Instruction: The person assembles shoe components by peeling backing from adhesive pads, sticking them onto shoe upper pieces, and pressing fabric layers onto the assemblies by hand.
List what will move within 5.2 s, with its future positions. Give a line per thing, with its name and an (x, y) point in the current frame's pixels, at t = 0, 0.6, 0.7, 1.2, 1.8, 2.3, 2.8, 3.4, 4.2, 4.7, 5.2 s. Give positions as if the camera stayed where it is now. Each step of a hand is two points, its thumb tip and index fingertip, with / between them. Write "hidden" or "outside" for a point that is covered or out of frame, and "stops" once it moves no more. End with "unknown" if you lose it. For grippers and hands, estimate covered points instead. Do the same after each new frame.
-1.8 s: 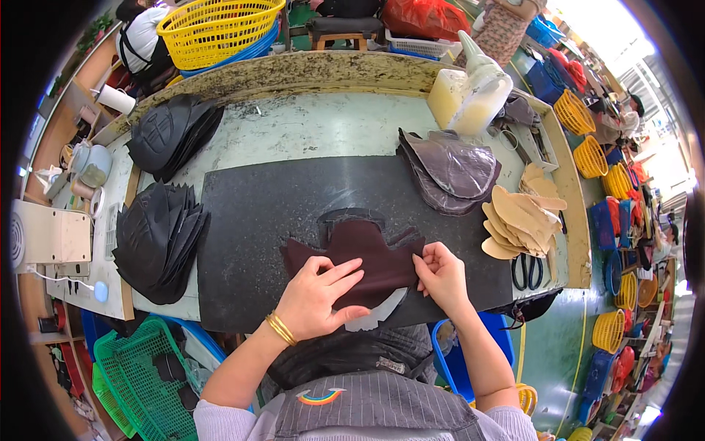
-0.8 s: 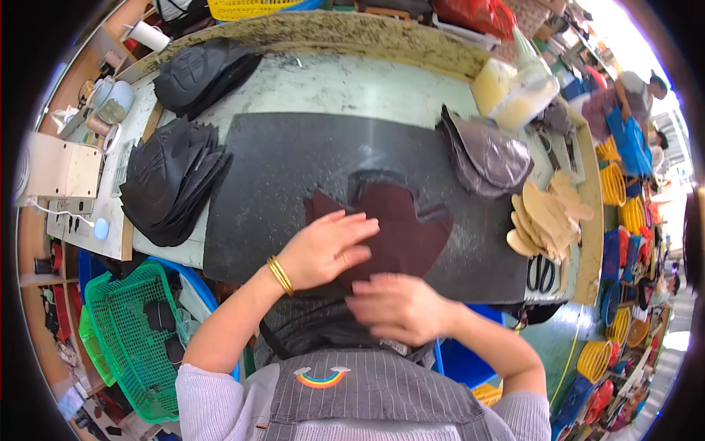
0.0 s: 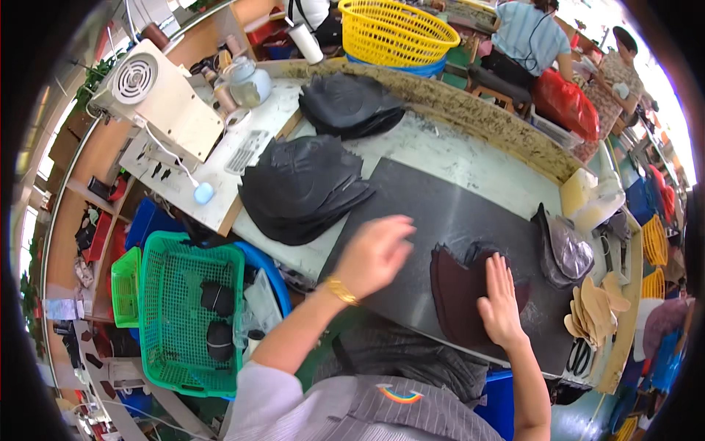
stack of black shoe uppers: (302, 187) (302, 187) (302, 187) (299, 189) (267, 188) (320, 191) stops
black shoe upper piece: hidden hidden hidden (298, 180) (334, 188) (485, 170) (467, 275) stops
serrated adhesive pad: hidden hidden hidden hidden hidden hidden (589, 290) (548, 283) (487, 300) (487, 301) (503, 296)
left hand: (402, 247)/(410, 230) (305, 203)/(280, 180) (298, 212)/(275, 187) (254, 177)/(242, 172) (337, 241)/(314, 224) (336, 236)/(344, 220) (454, 318)/(474, 311) (506, 283)/(510, 280) (497, 322)/(508, 313) (503, 332)/(512, 323) (505, 344)/(513, 340)
right hand: (475, 299)/(492, 260) (507, 276)/(515, 246) (528, 277)/(535, 250) (488, 283)/(489, 274) (355, 239)/(357, 233) (522, 204)/(513, 210) (582, 298)/(585, 295) (508, 297)/(524, 279) (503, 333)/(515, 316) (516, 331)/(517, 322) (523, 324)/(516, 319)

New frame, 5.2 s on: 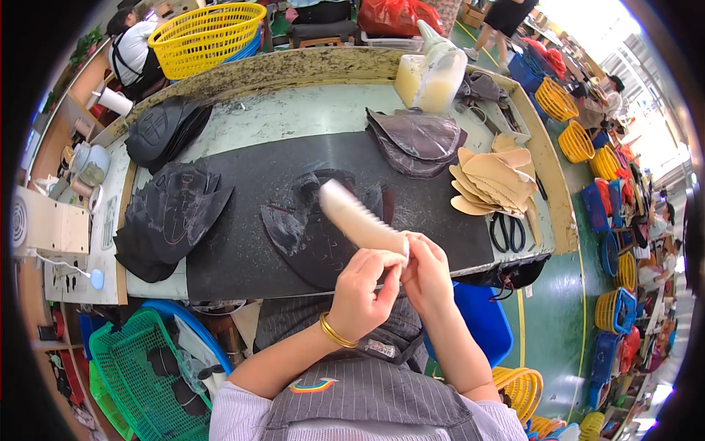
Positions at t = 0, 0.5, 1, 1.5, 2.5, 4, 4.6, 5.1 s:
maroon fabric lining piece: hidden hidden hidden (419, 135) (419, 135) (319, 185) (313, 216) (328, 211)
serrated adhesive pad: (361, 220) (381, 256) (403, 301) (382, 293) (340, 255) (283, 241) stops
left hand: (390, 268)/(395, 261) (345, 268)/(348, 262) (380, 335)/(378, 326) (374, 315)/(389, 308) (338, 290)/(339, 257) (324, 213)/(334, 199) (348, 233)/(339, 222) (317, 229)/(329, 228)
right hand: (411, 237)/(399, 236) (485, 278)/(473, 286) (391, 256)/(385, 267) (389, 332)/(403, 309) (368, 257)/(370, 244) (352, 227)/(331, 194) (349, 226)/(353, 219) (341, 264)/(340, 255)

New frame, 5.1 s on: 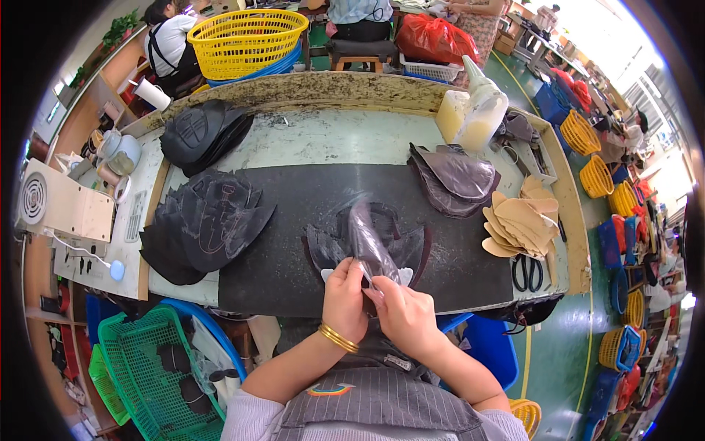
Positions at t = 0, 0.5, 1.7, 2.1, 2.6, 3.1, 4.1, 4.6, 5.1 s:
maroon fabric lining piece: (369, 243) (383, 253) (417, 290) (369, 246) (364, 256) (370, 254) (372, 255) (364, 256) (371, 254)
left hand: (358, 260)/(369, 260) (359, 266)/(372, 271) (372, 277)/(398, 277) (330, 250)/(332, 242) (326, 266)/(317, 253) (365, 295)/(367, 271) (367, 311)/(367, 280) (353, 314)/(356, 273) (350, 262)/(353, 251)
right hand: (378, 295)/(378, 287) (369, 306)/(369, 302) (476, 284)/(444, 271) (415, 247)/(410, 240) (402, 266)/(399, 253) (403, 262)/(404, 255) (421, 259)/(428, 251) (407, 294)/(395, 278) (371, 336)/(351, 301)

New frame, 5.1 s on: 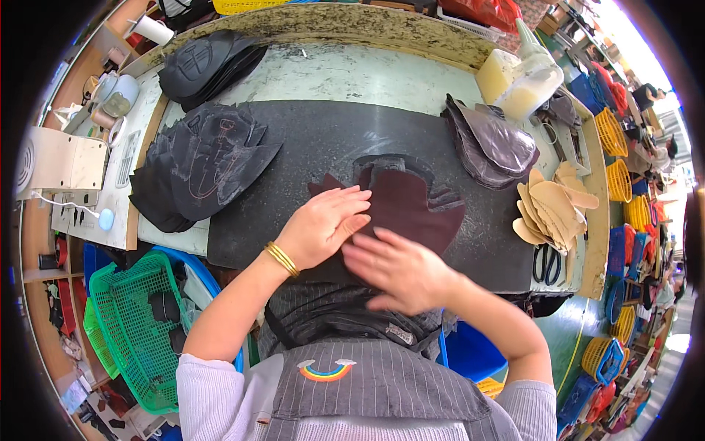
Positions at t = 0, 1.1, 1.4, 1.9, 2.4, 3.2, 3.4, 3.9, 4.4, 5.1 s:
maroon fabric lining piece: (394, 218) (291, 223) (291, 223) (291, 223) (291, 223) hidden hidden hidden hidden hidden
stack of black shoe uppers: (202, 165) (186, 164) (180, 159) (234, 144) stops
black shoe upper piece: (217, 160) (203, 148) (193, 147) (242, 141) (365, 143) (399, 198) stops
serrated adhesive pad: hidden hidden hidden hidden (561, 206) (581, 218) (548, 213) (395, 203) (391, 229) (410, 228)
left hand: (362, 219)/(366, 206) (167, 188)/(172, 177) (159, 200)/(168, 180) (218, 194)/(185, 161) (324, 237)/(349, 226) (526, 256)/(544, 236) (502, 218)/(505, 219) (400, 220)/(413, 208) (406, 258)/(418, 247) (434, 267)/(442, 256)
right hand: (375, 306)/(357, 263) (218, 162)/(238, 122) (206, 167)/(225, 122) (298, 172)/(312, 138) (404, 188)/(411, 186) (565, 226)/(568, 228) (507, 235)/(533, 218) (416, 240)/(425, 212) (417, 267)/(427, 255) (446, 265)/(451, 262)

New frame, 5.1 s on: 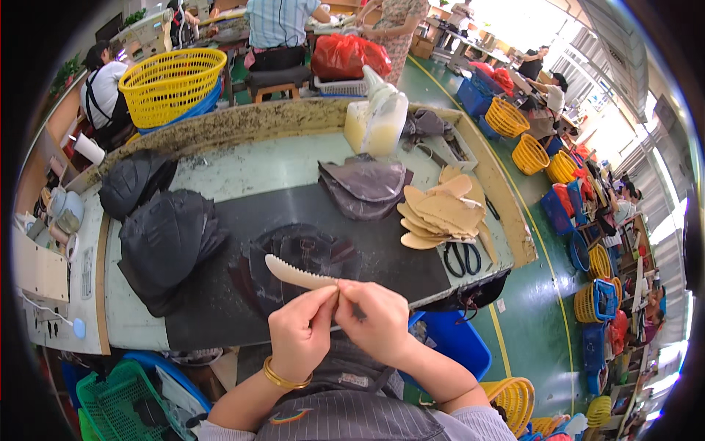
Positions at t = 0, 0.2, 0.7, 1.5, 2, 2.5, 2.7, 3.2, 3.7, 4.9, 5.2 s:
maroon fabric lining piece: (368, 181) (368, 181) (368, 181) (368, 181) (368, 181) (358, 184) (318, 209) (260, 244) (266, 272) (330, 323) (359, 291)
serrated adhesive pad: (301, 275) (338, 246) (330, 346) (301, 311) stops
clear plastic backing film: hidden hidden hidden hidden hidden (359, 183) (328, 215) (268, 246) (276, 268) (398, 327) (403, 355)
left hand: (330, 297)/(334, 287) (361, 314)/(361, 309) (314, 331)/(321, 336) (285, 301)/(284, 287) (323, 360)/(317, 316) (332, 294)/(325, 276) (339, 249)/(330, 230) (275, 265)/(285, 255) (290, 280)/(300, 272) (298, 286)/(309, 296) (371, 320)/(375, 308)
right hand: (344, 294)/(343, 289) (363, 260)/(354, 259) (388, 374)/(401, 341) (320, 321)/(336, 304) (367, 290)/(379, 276) (371, 205)/(373, 203) (341, 223)/(341, 223) (304, 279)/(283, 246) (308, 272)/(304, 263) (425, 312)/(422, 319) (420, 332)/(397, 336)

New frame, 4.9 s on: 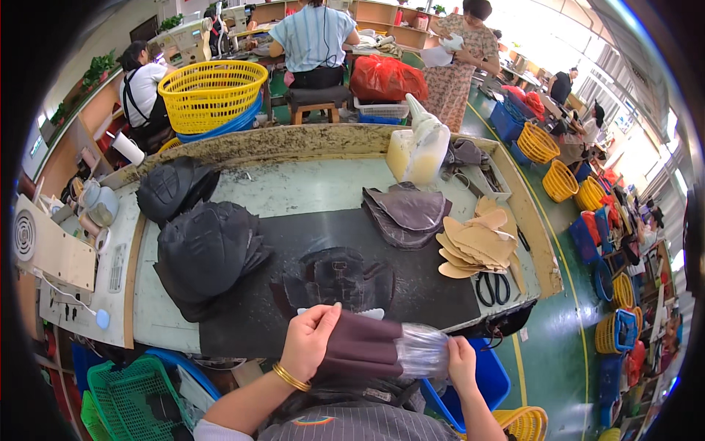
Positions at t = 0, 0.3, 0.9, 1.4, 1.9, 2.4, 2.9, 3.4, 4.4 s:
maroon fabric lining piece: (361, 344) (393, 319) (359, 334) (338, 302) stops
clear plastic backing film: (423, 351) (427, 378) hidden hidden hidden hidden hidden hidden hidden
left hand: (336, 309)/(345, 318) (403, 344)/(407, 334) (316, 316)/(358, 316) (302, 293)/(302, 289) (303, 309)/(297, 300) (298, 306)/(294, 286) (334, 347)/(334, 320) (327, 350)/(333, 343) (205, 271)/(204, 267)
right hand: (451, 338)/(447, 344) (445, 357)/(423, 360) (410, 306)/(380, 298) (392, 290)/(384, 286) (378, 303)/(373, 296) (378, 304)/(373, 293) (393, 296)/(400, 288) (386, 320)/(374, 317) (251, 287)/(251, 285)

